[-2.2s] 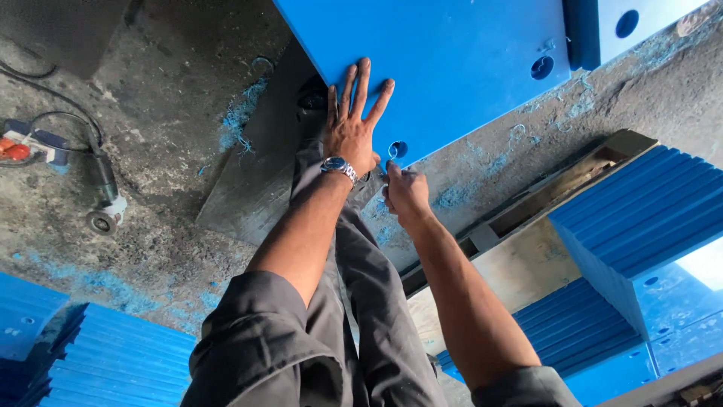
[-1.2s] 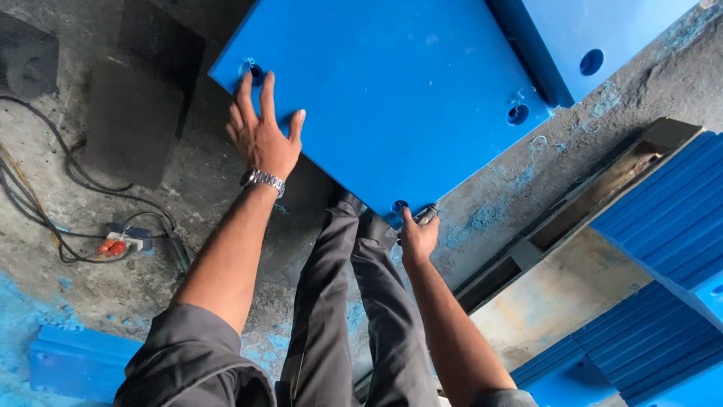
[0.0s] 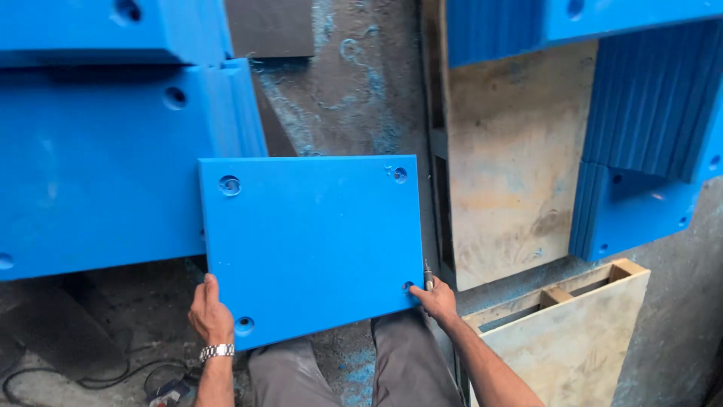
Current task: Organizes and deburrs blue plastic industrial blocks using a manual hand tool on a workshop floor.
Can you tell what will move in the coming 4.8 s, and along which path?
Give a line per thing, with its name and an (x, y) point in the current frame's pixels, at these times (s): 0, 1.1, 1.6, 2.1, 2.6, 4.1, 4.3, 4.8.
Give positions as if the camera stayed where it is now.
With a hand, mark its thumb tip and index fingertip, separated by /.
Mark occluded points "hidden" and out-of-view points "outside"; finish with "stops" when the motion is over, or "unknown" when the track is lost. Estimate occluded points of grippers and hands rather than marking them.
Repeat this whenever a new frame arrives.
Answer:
black-handled deburring tool: (429, 280) (391, 234) (190, 123) (173, 97) (155, 111) outside outside outside
blue plastic plate with four holes: (313, 243) (487, 149) stops
left hand: (209, 276)/(219, 283) (328, 237)/(321, 234) (160, 234)/(96, 179) (150, 234)/(86, 173) (149, 232)/(85, 175) (51, 244)/outside (50, 241)/outside (47, 245)/outside
right hand: (412, 288)/(421, 285) (390, 241)/(393, 238) (188, 133)/(192, 117) (167, 99)/(187, 97) (151, 102)/(153, 119) outside outside outside

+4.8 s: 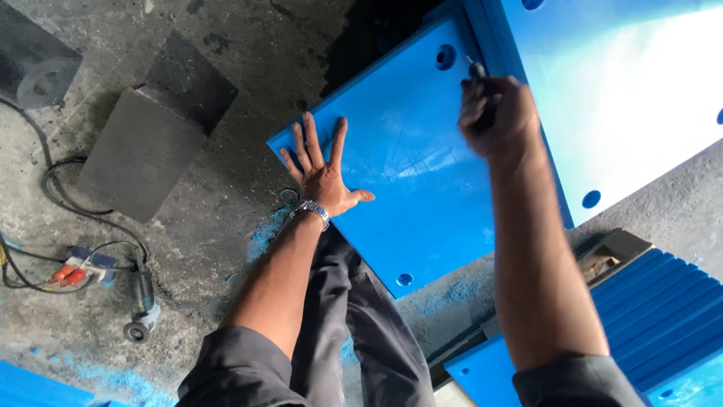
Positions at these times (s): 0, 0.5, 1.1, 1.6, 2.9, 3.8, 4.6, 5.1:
black-handled deburring tool: (480, 86) (366, 192) (315, 153) hidden (416, 297) hidden (421, 296) (435, 327)
blue plastic plate with four holes: (404, 164) (404, 164) (404, 164) (404, 164) (404, 164) (404, 164) (410, 152) (388, 189)
left hand: (372, 199)/(340, 119) (353, 203)/(307, 140) (326, 193)/(266, 145) (328, 198)/(268, 148) (394, 292)/(430, 268) (372, 296)/(426, 279) (318, 169)/(300, 141) (312, 219)/(302, 210)
right hand: (495, 78)/(472, 86) (363, 201)/(369, 186) (317, 163)/(322, 144) (314, 190)/(319, 181) (414, 306)/(426, 299) (399, 302)/(405, 304) (404, 293)/(425, 298) (422, 330)/(428, 330)

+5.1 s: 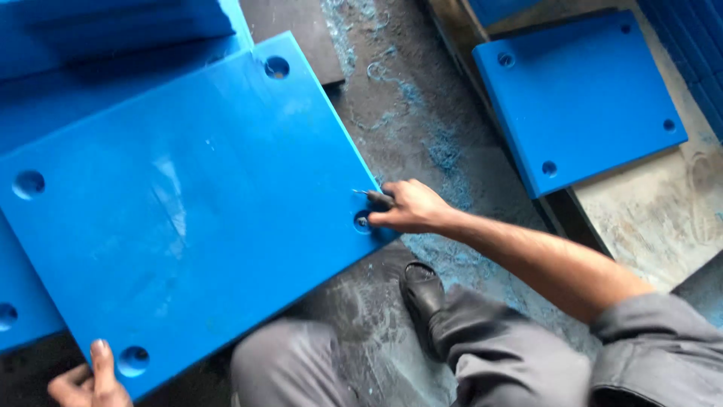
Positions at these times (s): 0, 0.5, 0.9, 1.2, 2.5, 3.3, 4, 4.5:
black-handled deburring tool: (380, 198) (570, 227) (683, 207) (676, 153) (216, 52) (230, 56) (243, 61) (261, 215)
blue plastic plate with four holes: (198, 215) (362, 208) (517, 172) (553, 141) stops
left hand: (117, 333)/(89, 344) (267, 278)/(263, 270) (458, 177)/(449, 186) (539, 194)/(524, 184) (283, 195)/(231, 152) (278, 193)/(228, 149) (277, 191)/(224, 153) (279, 267)/(236, 189)
right hand: (371, 220)/(391, 211) (546, 236)/(545, 237) (654, 211)/(667, 229) (651, 149)/(652, 154) (222, 37)/(236, 31) (216, 75)/(215, 70) (237, 71)/(248, 66) (273, 218)/(270, 199)

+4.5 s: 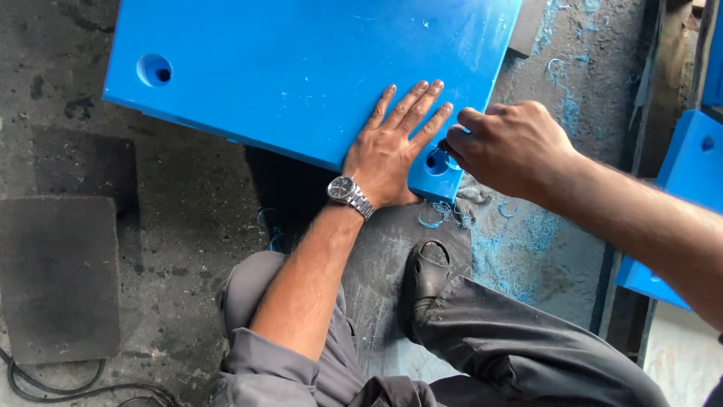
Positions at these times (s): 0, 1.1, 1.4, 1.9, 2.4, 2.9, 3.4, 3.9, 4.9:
black-handled deburring tool: (447, 147) (462, 153) (378, 78) (146, 36) outside outside outside outside hidden
left hand: (411, 203)/(451, 105) (417, 196)/(428, 91) (387, 189)/(353, 66) (346, 80)/(306, 31) (345, 73)/(304, 19) (359, 99)/(333, 82) (318, 52)/(286, 12) (310, 43)/outside (323, 51)/outside
right hand: (461, 158)/(466, 137) (456, 150)/(491, 154) (369, 97)/(376, 81) (152, 43)/(143, 8) (185, 48)/(201, 33) (107, 36)/(104, 27) outside outside unknown

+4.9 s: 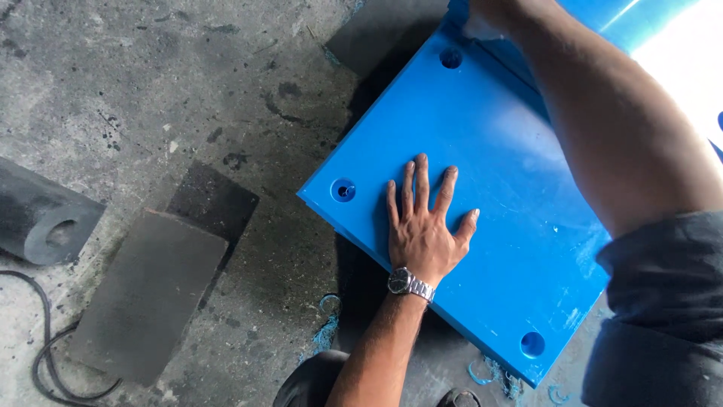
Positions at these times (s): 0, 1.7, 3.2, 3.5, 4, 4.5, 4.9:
black-handled deburring tool: hidden outside (552, 349) (551, 336) (553, 348) (556, 361) (662, 234)
blue plastic plate with four holes: (480, 203) outside outside stops
left hand: (476, 214)/(453, 165) (456, 363)/(442, 356) (490, 359)/(553, 292) (489, 356)/(547, 294) (476, 360)/(549, 293) (487, 364)/(551, 294) (569, 329)/(579, 281)

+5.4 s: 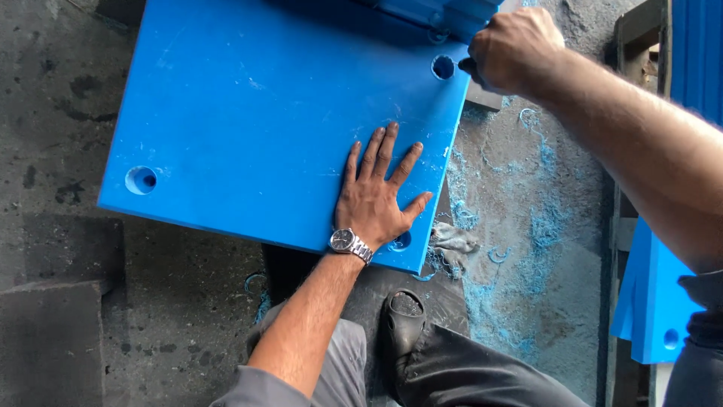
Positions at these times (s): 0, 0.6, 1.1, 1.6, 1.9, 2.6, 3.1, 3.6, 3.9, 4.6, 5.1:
black-handled deburring tool: (470, 68) (437, 58) (431, 38) outside outside hidden hidden (157, 108) (133, 166) stops
left hand: (431, 198)/(422, 143) (432, 200)/(423, 145) (389, 170)/(372, 130) (175, 111)/(107, 91) (177, 110)/(112, 89) (186, 109)/(122, 87) (186, 108)/(119, 85) (180, 149)/(84, 134) (179, 204)/(67, 191) (185, 209)/(82, 191) (171, 211)/(73, 200)
right hand: (479, 67)/(502, 65) (454, 55)/(459, 40) (421, 56)/(431, 33) outside outside outside outside (153, 129)/(159, 98) (135, 177)/(129, 151) (147, 197)/(155, 187) (127, 158)/(123, 137)

